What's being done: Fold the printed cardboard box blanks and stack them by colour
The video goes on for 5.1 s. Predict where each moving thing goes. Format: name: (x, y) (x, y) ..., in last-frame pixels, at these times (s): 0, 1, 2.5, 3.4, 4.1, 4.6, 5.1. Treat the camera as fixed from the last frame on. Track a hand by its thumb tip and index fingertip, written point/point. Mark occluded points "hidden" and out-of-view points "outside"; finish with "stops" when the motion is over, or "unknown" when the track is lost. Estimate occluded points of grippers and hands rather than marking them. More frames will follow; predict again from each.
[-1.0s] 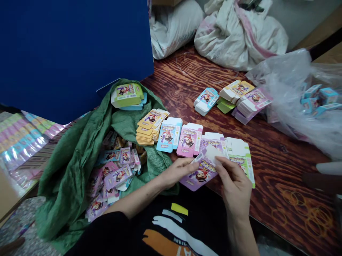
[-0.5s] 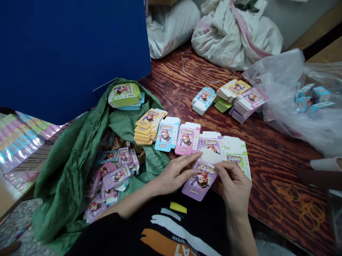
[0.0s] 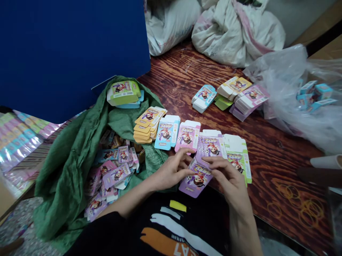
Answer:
purple printed cardboard box: (196, 178) (193, 186) (129, 159) stops
purple printed cardboard box: hidden (212, 148) (235, 144) (195, 169) (201, 174) (199, 176) (196, 178)
left hand: (195, 173)/(195, 153) (197, 179)/(204, 168) (217, 166)/(218, 152) (207, 183)/(203, 170) (201, 168)/(200, 154) (198, 171)/(197, 152) (197, 173)/(199, 154)
right hand: (210, 167)/(209, 169) (206, 177)/(202, 175) (216, 156)/(240, 137) (214, 154)/(207, 165) (213, 161)/(216, 160) (211, 162)/(209, 160) (207, 164)/(207, 167)

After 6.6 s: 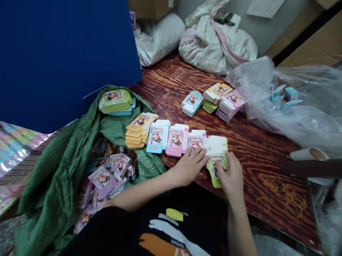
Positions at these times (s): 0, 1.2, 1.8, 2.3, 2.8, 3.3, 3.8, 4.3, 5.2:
green printed cardboard box: (218, 166) (222, 168) (192, 173) (192, 175) (196, 172) (191, 176) (193, 181) (191, 180) (115, 175)
left hand: (204, 172)/(209, 156) (197, 171)/(204, 158) (204, 164)/(213, 169) (203, 171)/(201, 165) (195, 170)/(196, 159) (190, 171)/(192, 157) (190, 175)/(194, 156) (188, 173)/(192, 152) (160, 175)/(168, 159)
right hand: (216, 160)/(223, 150) (232, 154)/(238, 148) (206, 160)/(203, 157) (207, 161)/(200, 157) (207, 160)/(210, 158) (204, 162)/(202, 155) (200, 162)/(202, 163) (201, 169)/(197, 162) (222, 156)/(231, 151)

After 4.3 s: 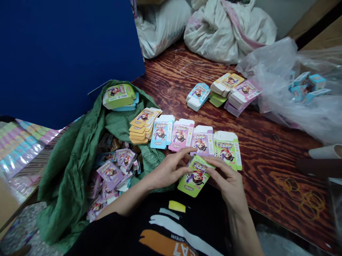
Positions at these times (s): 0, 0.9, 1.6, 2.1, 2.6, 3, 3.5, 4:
green printed cardboard box: (196, 177) (119, 171) stops
green printed cardboard box: (227, 152) (228, 155) (185, 179) (195, 194) (200, 181) (190, 187) (187, 184) (187, 189)
left hand: (193, 170)/(197, 150) (164, 172)/(172, 156) (204, 188)/(204, 171) (209, 190)/(205, 178) (196, 170)/(195, 153) (189, 174)/(192, 159) (187, 176)/(191, 153) (188, 179)/(195, 158)
right hand: (206, 167)/(203, 160) (229, 154)/(240, 148) (198, 166)/(195, 155) (210, 174)/(202, 165) (211, 163)/(215, 163) (206, 169)/(202, 165) (198, 166)/(201, 169) (198, 172)/(197, 173)

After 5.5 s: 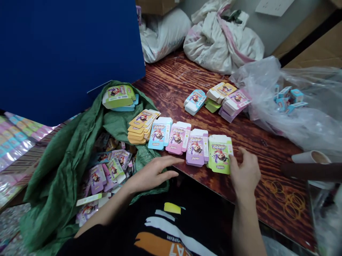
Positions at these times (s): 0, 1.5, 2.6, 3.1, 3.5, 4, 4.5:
purple printed cardboard box: (197, 147) (211, 148) (184, 173) (187, 172) (186, 176) (184, 179) (184, 175)
left hand: (179, 173)/(186, 161) (197, 159)/(196, 151) (194, 162)/(196, 166) (187, 168)/(189, 151) (187, 171)/(184, 153) (186, 174)/(189, 154) (185, 171)/(185, 152)
right hand: (232, 154)/(236, 148) (204, 154)/(210, 143) (197, 160)/(191, 157) (199, 159)/(203, 159) (199, 159)/(197, 153) (193, 161)/(196, 162) (203, 156)/(202, 158)

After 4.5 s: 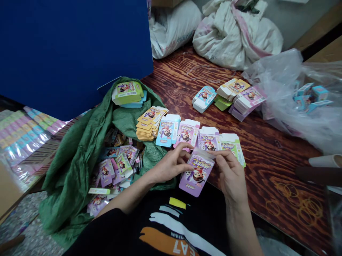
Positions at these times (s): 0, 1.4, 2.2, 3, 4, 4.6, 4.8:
purple printed cardboard box: (197, 174) (194, 174) (186, 179) (116, 154) stops
purple printed cardboard box: (209, 143) (209, 143) (209, 143) (219, 146) (194, 167) stops
left hand: (196, 170)/(195, 150) (195, 170)/(197, 151) (189, 170)/(193, 161) (192, 160)/(196, 149) (207, 176)/(203, 165) (194, 158)/(195, 150) (191, 162)/(195, 149)
right hand: (215, 155)/(212, 157) (208, 161)/(205, 165) (198, 167)/(192, 165) (210, 151)/(227, 134) (220, 154)/(207, 156) (209, 155)/(211, 153) (207, 156)/(208, 158)

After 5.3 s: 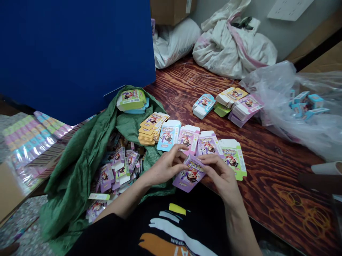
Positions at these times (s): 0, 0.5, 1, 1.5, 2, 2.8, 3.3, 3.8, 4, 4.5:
purple printed cardboard box: (191, 174) (189, 177) (189, 179) (165, 174) (125, 164) stops
green printed cardboard box: (232, 159) (232, 159) (232, 159) (232, 159) (228, 159) (234, 157) (199, 169) (194, 174) (195, 170) (196, 172)
left hand: (190, 168)/(188, 151) (188, 171)/(193, 153) (189, 171)/(195, 157) (162, 164)/(167, 155) (165, 164)/(170, 149) (223, 171)/(222, 155) (200, 158)/(214, 164) (195, 164)/(201, 164) (196, 160)/(199, 162) (192, 166)/(197, 153)
right hand: (202, 164)/(201, 165) (198, 164)/(199, 167) (200, 167)/(196, 164) (203, 164)/(198, 160) (219, 160)/(232, 151) (220, 167)/(234, 149) (211, 161)/(210, 151) (211, 161)/(204, 156) (208, 161)/(202, 160) (210, 161)/(211, 162)

